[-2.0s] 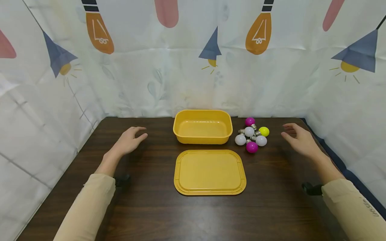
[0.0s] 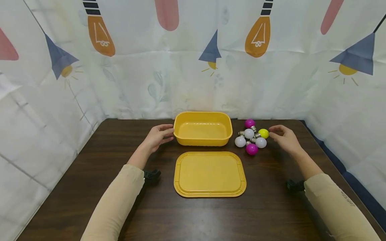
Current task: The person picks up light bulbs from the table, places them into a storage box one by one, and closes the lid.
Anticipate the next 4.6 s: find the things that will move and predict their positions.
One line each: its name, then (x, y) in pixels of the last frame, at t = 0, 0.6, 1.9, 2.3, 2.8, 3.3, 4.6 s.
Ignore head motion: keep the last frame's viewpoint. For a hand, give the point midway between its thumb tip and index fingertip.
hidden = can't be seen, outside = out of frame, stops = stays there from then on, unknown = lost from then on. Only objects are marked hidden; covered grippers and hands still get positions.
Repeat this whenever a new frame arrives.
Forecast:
yellow light bulb: (262, 134) (262, 134) (263, 133) (265, 131) (265, 127) (263, 125) (253, 122)
right hand: (266, 131) (263, 130) (259, 131) (263, 128) (263, 124) (260, 122) (250, 119)

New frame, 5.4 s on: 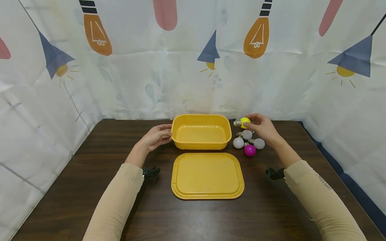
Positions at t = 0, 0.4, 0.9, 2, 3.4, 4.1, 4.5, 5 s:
yellow light bulb: (244, 123) (240, 122) (236, 122) (223, 123) (210, 124) (204, 124) (202, 126) (199, 126)
right hand: (240, 121) (236, 120) (232, 120) (218, 121) (205, 121) (199, 122) (197, 123) (192, 124)

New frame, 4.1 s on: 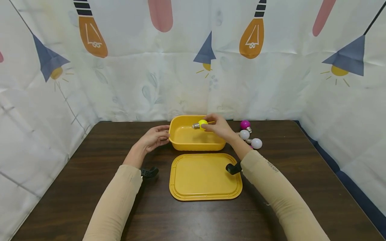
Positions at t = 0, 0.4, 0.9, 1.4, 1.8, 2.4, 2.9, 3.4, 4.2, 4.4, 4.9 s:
yellow light bulb: (201, 125) (199, 127) (196, 127) (192, 128) (189, 128) (186, 129) (186, 130) (184, 130) stops
right hand: (197, 123) (194, 124) (190, 125) (185, 126) (183, 127) (179, 128) (178, 129) (177, 129) (178, 126) (179, 127) (183, 125)

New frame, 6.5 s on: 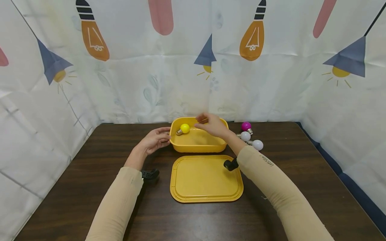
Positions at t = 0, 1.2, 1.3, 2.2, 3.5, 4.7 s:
right hand: (190, 122) (198, 123) (200, 122) (213, 120) (225, 119) (238, 116)

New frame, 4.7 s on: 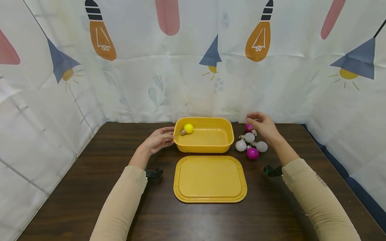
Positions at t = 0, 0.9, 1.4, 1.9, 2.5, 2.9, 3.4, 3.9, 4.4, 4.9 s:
right hand: (242, 117) (251, 118) (253, 120) (253, 122) (253, 122) (251, 123) (247, 123) (245, 125) stops

